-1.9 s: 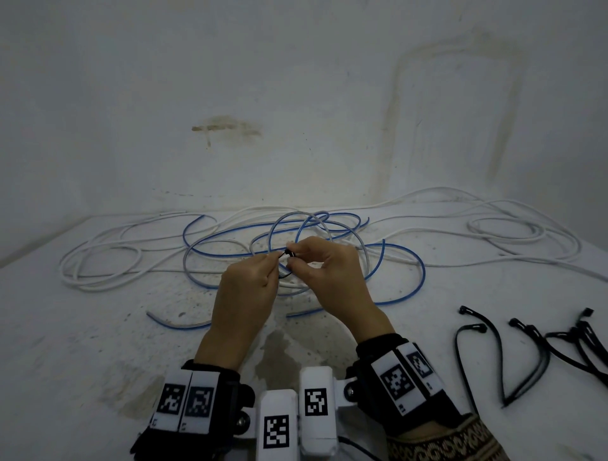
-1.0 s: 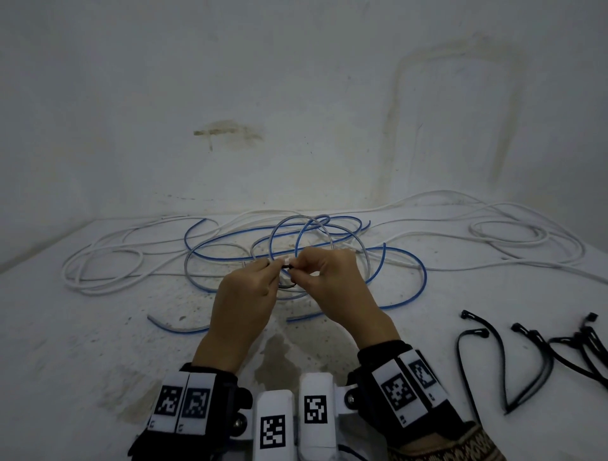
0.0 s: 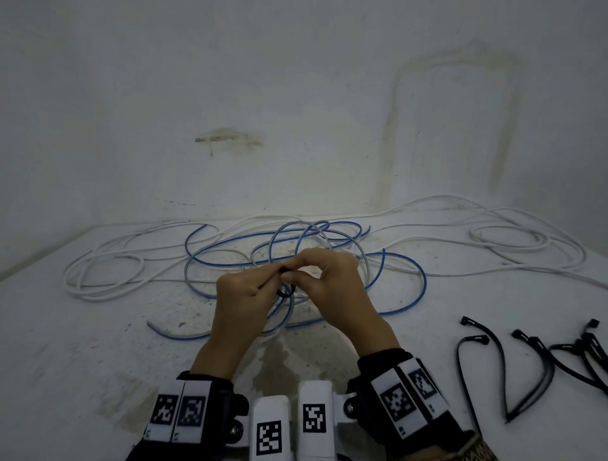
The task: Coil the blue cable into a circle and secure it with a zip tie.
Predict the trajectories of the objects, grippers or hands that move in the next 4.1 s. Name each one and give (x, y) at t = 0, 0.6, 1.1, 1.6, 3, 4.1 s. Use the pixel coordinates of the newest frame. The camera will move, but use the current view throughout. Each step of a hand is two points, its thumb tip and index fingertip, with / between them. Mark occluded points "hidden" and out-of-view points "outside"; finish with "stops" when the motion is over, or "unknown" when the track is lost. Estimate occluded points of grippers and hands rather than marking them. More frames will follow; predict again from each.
blue cable: (284, 310) (283, 314) (288, 316) (295, 318) (296, 326) (296, 318)
black zip tie: (286, 283) (285, 281) (289, 281) (290, 282) (294, 269) (302, 262)
left hand: (280, 269)/(288, 248) (278, 268)/(283, 255) (284, 268)/(290, 261) (276, 269)/(289, 264) (294, 275)/(297, 264) (294, 279)/(299, 265)
right hand: (283, 272)/(282, 268) (285, 267)/(287, 266) (290, 266)/(288, 265) (293, 264)/(293, 268) (294, 261)/(294, 261) (300, 259)/(300, 257)

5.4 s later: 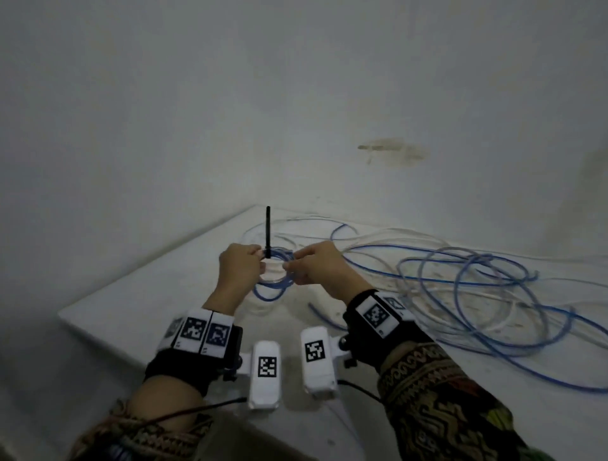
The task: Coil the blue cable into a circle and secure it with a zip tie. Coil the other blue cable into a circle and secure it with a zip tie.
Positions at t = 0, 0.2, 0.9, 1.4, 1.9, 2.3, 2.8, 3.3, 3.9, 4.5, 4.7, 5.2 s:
blue cable: (273, 277) (214, 297) (199, 304) (199, 304) hidden hidden hidden hidden hidden hidden hidden hidden
black zip tie: (268, 236) (209, 260) (198, 277) (198, 277) hidden hidden hidden hidden hidden hidden hidden hidden
blue cable: (465, 290) (465, 290) (465, 297) (459, 259) (472, 267) (467, 264) (468, 251) (460, 254) (436, 209) (490, 264) (489, 267) (499, 283)
left hand: (258, 256)/(267, 262) (197, 274)/(197, 290) (320, 324)/(323, 305) (467, 245)/(459, 228) (485, 231)/(480, 255) (460, 217)/(468, 232) (493, 205)/(504, 211) (464, 206)/(470, 215) (413, 169)/(410, 188) (484, 225)/(482, 232) (484, 229)/(484, 236) (506, 245)/(515, 255)
right hand: (283, 268)/(292, 269) (229, 289)/(229, 283) (369, 341)/(367, 328) (505, 212)/(508, 216) (531, 237)/(529, 221) (528, 212)/(518, 227) (516, 210)/(503, 217) (477, 236)/(483, 210) (468, 221)/(427, 255) (554, 221)/(536, 210) (540, 221)/(518, 216) (515, 248)/(502, 236)

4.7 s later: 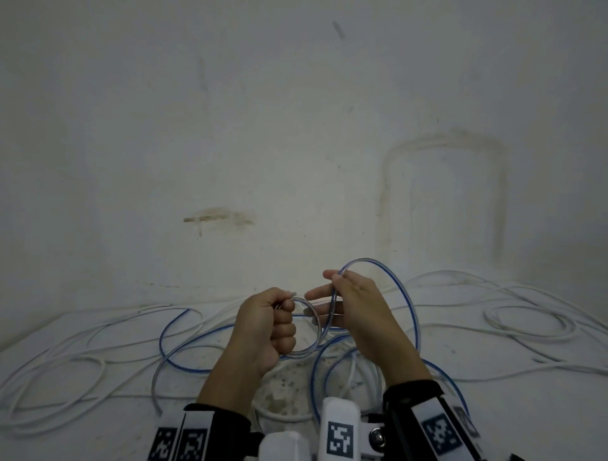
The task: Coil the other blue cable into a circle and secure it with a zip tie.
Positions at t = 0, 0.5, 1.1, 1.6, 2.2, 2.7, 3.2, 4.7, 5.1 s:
blue cable: (318, 328) (329, 345) (327, 365) (322, 307) (310, 302) (286, 316) (230, 278) (307, 358) (314, 333)
left hand: (290, 293)/(283, 306) (313, 307)/(314, 320) (296, 315)/(309, 270) (294, 306)/(302, 322) (290, 287)/(308, 299) (271, 285)/(270, 305) (198, 262)/(203, 285) (287, 308)/(303, 266) (279, 297)/(270, 311)
right hand: (334, 273)/(320, 271) (319, 309)/(306, 297) (320, 341)/(329, 362) (341, 275)/(329, 288) (330, 278)/(320, 293) (296, 305)/(294, 318) (251, 328)/(237, 407) (301, 328)/(311, 341) (311, 303)/(316, 319)

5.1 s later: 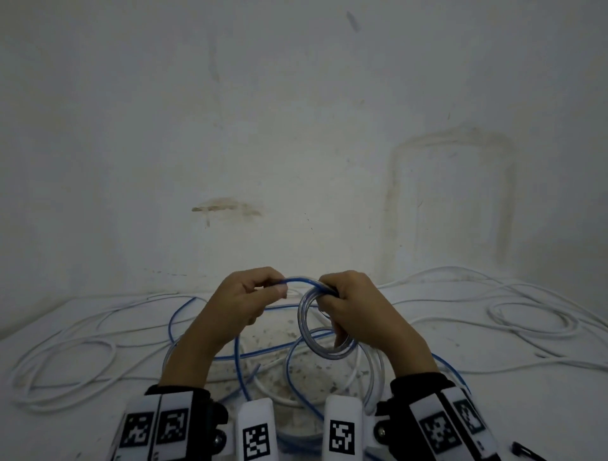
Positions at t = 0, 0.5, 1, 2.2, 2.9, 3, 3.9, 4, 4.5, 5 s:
blue cable: (326, 321) (317, 313) (316, 304) (298, 288) (247, 271) (243, 267) (306, 318) (298, 318) (289, 299) (281, 288)
left hand: (293, 286)/(284, 299) (284, 274)/(292, 297) (316, 278)/(319, 296) (280, 251)/(277, 275) (217, 255)/(224, 277) (213, 251)/(220, 273) (290, 285)/(287, 297) (282, 285)/(280, 295) (262, 271)/(263, 285) (255, 265)/(258, 281)
right hand: (323, 293)/(329, 308) (314, 294)/(319, 308) (335, 283)/(337, 297) (308, 298)/(287, 271) (280, 301)/(284, 373) (292, 295)/(286, 337) (342, 345)/(344, 366) (342, 355)/(355, 377) (335, 297)/(339, 318) (318, 281)/(310, 307)

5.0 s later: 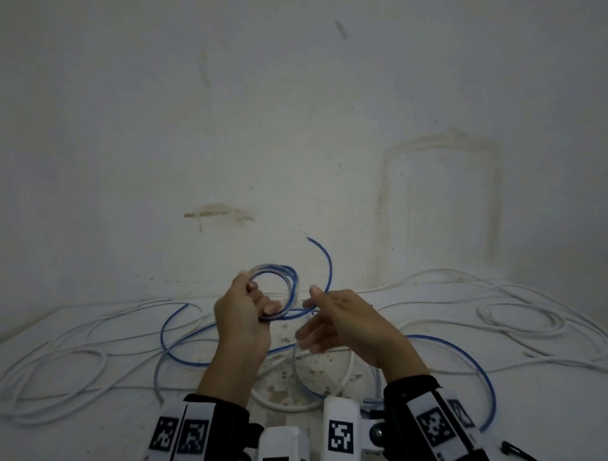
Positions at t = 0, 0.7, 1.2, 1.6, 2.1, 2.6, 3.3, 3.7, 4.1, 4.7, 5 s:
blue cable: (273, 293) (300, 316) (310, 326) (308, 321) (292, 321) (311, 320) (328, 289) (321, 292) (304, 325) (315, 328) (301, 310)
left hand: (247, 271)/(249, 287) (288, 281)/(285, 301) (274, 277)/(275, 288) (303, 312)/(311, 307) (277, 292)/(279, 309) (300, 276)/(298, 307) (300, 291)/(319, 287) (287, 262)/(315, 282) (305, 314)/(315, 297) (310, 272)/(301, 315) (285, 269)/(273, 306)
right hand: (309, 285)/(301, 311) (306, 308)/(303, 317) (323, 303)/(333, 316) (316, 295)/(322, 311) (300, 301)/(295, 305) (314, 272)/(325, 306) (356, 255)/(354, 287) (348, 258)/(345, 294) (301, 276)/(317, 314) (312, 267)/(325, 311) (323, 267)/(305, 298)

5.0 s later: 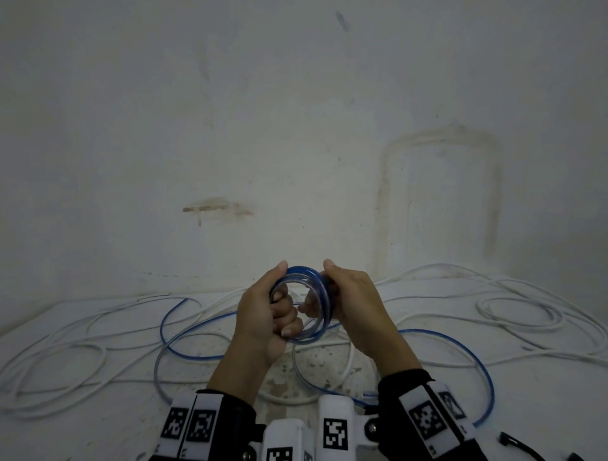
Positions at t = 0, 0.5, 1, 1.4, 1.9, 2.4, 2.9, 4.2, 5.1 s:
blue cable: (301, 303) (295, 300) (301, 349) (318, 416) (299, 411) (284, 403) (296, 419) (285, 422) (286, 422)
black zip tie: hidden outside outside outside (415, 415) (295, 358) (278, 356) (296, 360) (297, 366)
left hand: (285, 263)/(274, 299) (279, 261)/(271, 297) (279, 311)/(283, 337) (297, 365)/(297, 399) (279, 369)/(280, 395) (261, 360)/(263, 386) (281, 366)/(289, 378) (274, 370)/(281, 347) (276, 371)/(288, 351)
right hand: (324, 260)/(305, 291) (312, 299)/(305, 299) (318, 321)/(331, 353) (524, 439)/(523, 433) (425, 384)/(442, 405) (290, 393)/(292, 380) (284, 398)/(295, 395) (303, 365)/(291, 362) (301, 372)/(295, 375)

